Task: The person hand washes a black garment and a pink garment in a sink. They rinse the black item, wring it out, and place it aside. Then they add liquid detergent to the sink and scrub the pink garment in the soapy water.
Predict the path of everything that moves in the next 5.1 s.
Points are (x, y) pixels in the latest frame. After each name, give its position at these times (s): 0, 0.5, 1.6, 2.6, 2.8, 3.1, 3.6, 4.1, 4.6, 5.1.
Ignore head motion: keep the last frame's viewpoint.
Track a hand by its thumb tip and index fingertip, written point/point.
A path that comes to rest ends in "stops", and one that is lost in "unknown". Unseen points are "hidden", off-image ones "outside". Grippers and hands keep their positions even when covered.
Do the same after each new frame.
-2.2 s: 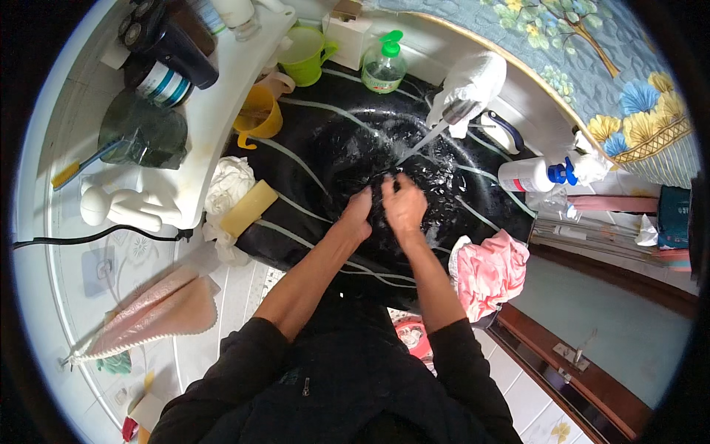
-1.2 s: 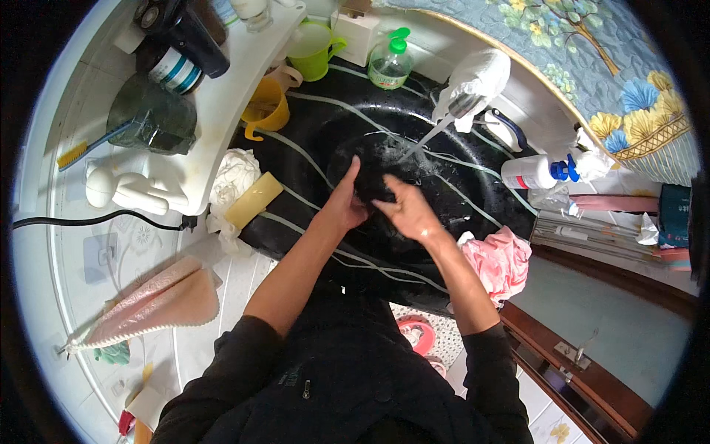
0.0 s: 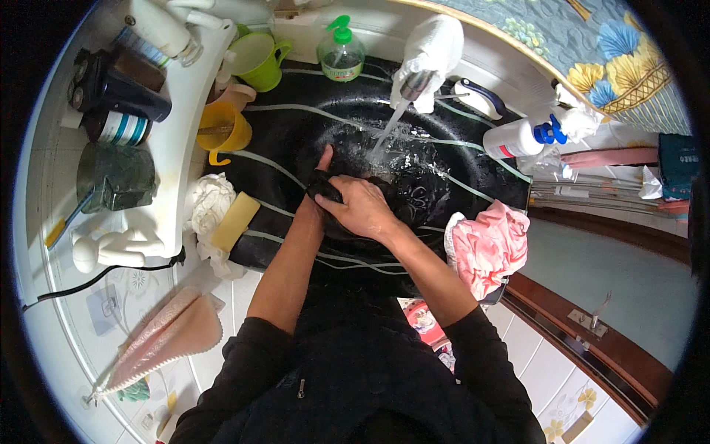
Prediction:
black garment: (361, 200) (364, 193) (367, 193) (358, 189) (361, 189) (370, 194) (365, 186) (364, 198) (372, 193) (400, 197)
left hand: (327, 152)/(349, 155) (343, 158)/(362, 164) (339, 168)/(331, 169) (343, 161)/(355, 170) (341, 165)/(332, 172) (378, 188)/(337, 156) (363, 196)/(358, 165) (363, 177)/(355, 169) (345, 172)/(329, 145) (403, 188)/(392, 177)
right hand: (321, 196)/(333, 187) (372, 150)/(364, 152) (385, 158)/(411, 144) (368, 155)/(380, 148) (386, 154)/(401, 144) (391, 168)/(407, 163) (363, 202)/(379, 179) (366, 180)/(381, 171) (418, 173)/(420, 173) (422, 183)/(430, 165)

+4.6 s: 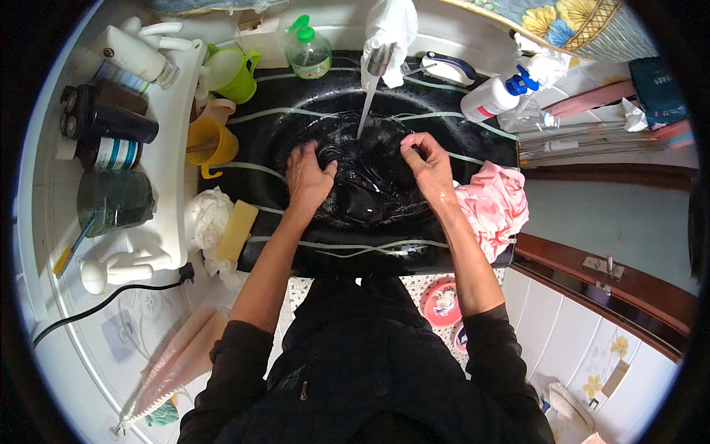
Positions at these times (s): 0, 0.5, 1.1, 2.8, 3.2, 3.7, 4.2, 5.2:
black garment: (362, 178) (388, 171) (390, 192) (411, 99) (366, 175) (377, 174) (376, 180) (383, 179)
chrome faucet lever: (414, 71) (414, 71) (414, 71) (414, 71) (414, 71) (414, 71) (414, 55) (420, 54)
left hand: (332, 164)/(312, 142) (388, 162)/(376, 155) (352, 197)/(345, 171) unknown
right hand: (402, 148)/(403, 147) (405, 153)/(409, 134) (420, 189)/(417, 162) unknown

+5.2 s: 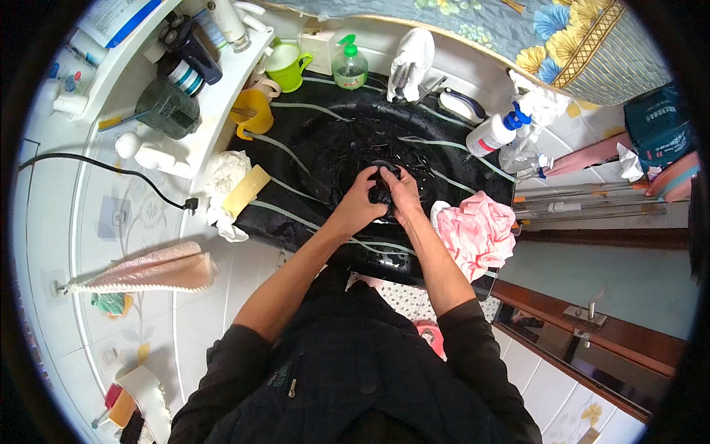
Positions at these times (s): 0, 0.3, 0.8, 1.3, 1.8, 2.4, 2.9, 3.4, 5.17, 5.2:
black garment: (380, 184) (357, 174) (399, 66) (395, 164) (356, 184) (350, 180) stops
left hand: (385, 203)/(372, 168) (378, 211)/(361, 167) (407, 49)/(400, 27) (374, 166)/(370, 147) (382, 192)/(379, 210) (373, 177)/(385, 181) (370, 177)/(380, 178) (367, 178)/(376, 181) (352, 172)/(362, 173) (354, 173)/(363, 175)
right hand: (381, 166)/(380, 164) (361, 147)/(356, 143) outside (440, 143)/(437, 144) (384, 170)/(398, 170) (379, 171)/(378, 174) (385, 167)/(385, 173) (385, 166)/(386, 172) (360, 179)/(368, 176) (370, 176)/(377, 174)

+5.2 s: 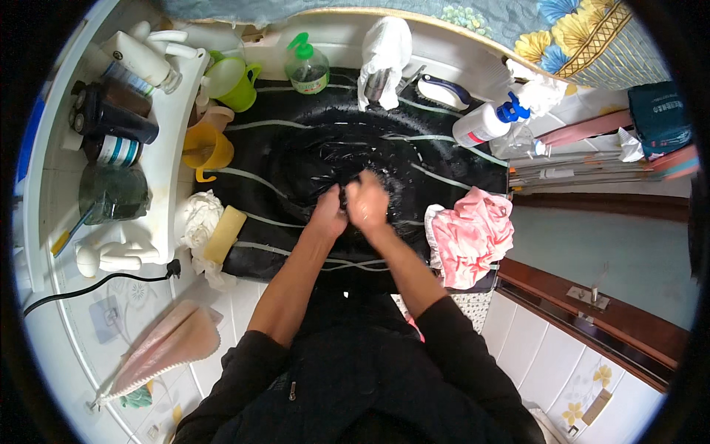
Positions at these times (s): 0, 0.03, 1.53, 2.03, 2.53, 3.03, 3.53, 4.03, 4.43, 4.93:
black garment: (333, 186) (338, 188) (341, 190) (344, 185) (350, 182) (351, 190) (358, 186) (345, 202) (350, 195) (343, 193)
left hand: (335, 181)/(346, 180) (337, 181)/(347, 181) (310, 157)/(334, 158) (323, 182)/(335, 181) (325, 168)/(340, 169) (349, 186)/(340, 196) (348, 191)/(350, 197) (331, 170)/(345, 165) (321, 166)/(326, 175) (322, 165)/(334, 165)
right hand: (345, 192)/(353, 185) (356, 185)/(363, 180) (322, 238)/(315, 197) (360, 176)/(382, 167) (321, 212)/(327, 188) (376, 186)/(370, 181) (359, 180)/(368, 161) (331, 178)/(344, 175) (357, 157)/(372, 154) (322, 179)/(329, 180)

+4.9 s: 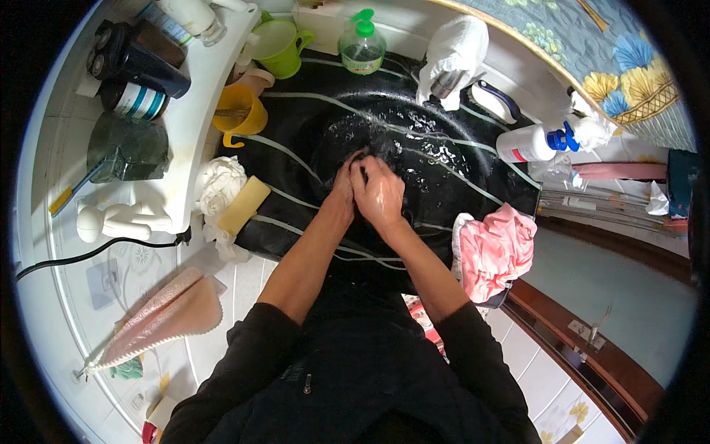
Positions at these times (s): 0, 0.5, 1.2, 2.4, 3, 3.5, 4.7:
black garment: (375, 183) (370, 174) (376, 185) (400, 194) (404, 197) (397, 206) (400, 196)
left hand: (357, 150)/(368, 151) (337, 122)/(350, 129) (347, 148)/(329, 135) (347, 152)/(347, 142) (395, 223)/(382, 194) (375, 184)/(387, 179) (362, 137)/(379, 133)
right hand: (358, 166)/(364, 168) (407, 149)/(406, 152) (403, 184)/(407, 179) (451, 161)/(449, 152) (428, 160)/(418, 163) (434, 176)/(424, 172) (458, 167)/(452, 162)

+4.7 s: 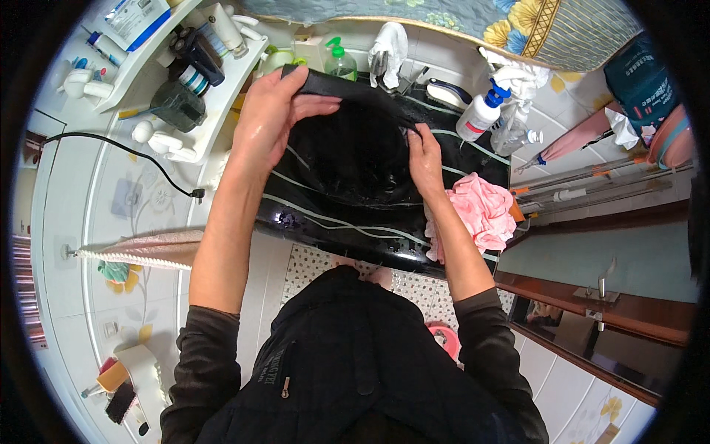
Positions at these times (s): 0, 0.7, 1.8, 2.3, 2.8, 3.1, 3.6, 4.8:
black garment: (355, 139) (340, 149) (362, 129) (328, 149) (325, 160) (351, 164) (386, 165) (359, 155)
left hand: (306, 68)/(321, 75) (262, 78)/(274, 82) (248, 60)/(264, 68) (281, 87)/(298, 89) (260, 128)/(279, 125) (279, 169)/(289, 167) (349, 236)/(359, 221) (370, 111)/(362, 106)
right hand: (410, 131)/(408, 132) (413, 180)/(413, 158) (448, 110)/(439, 109) (369, 174)/(365, 154) (383, 174)/(388, 159) (440, 147)/(445, 135) (461, 135)/(464, 126) (392, 164)/(399, 158)

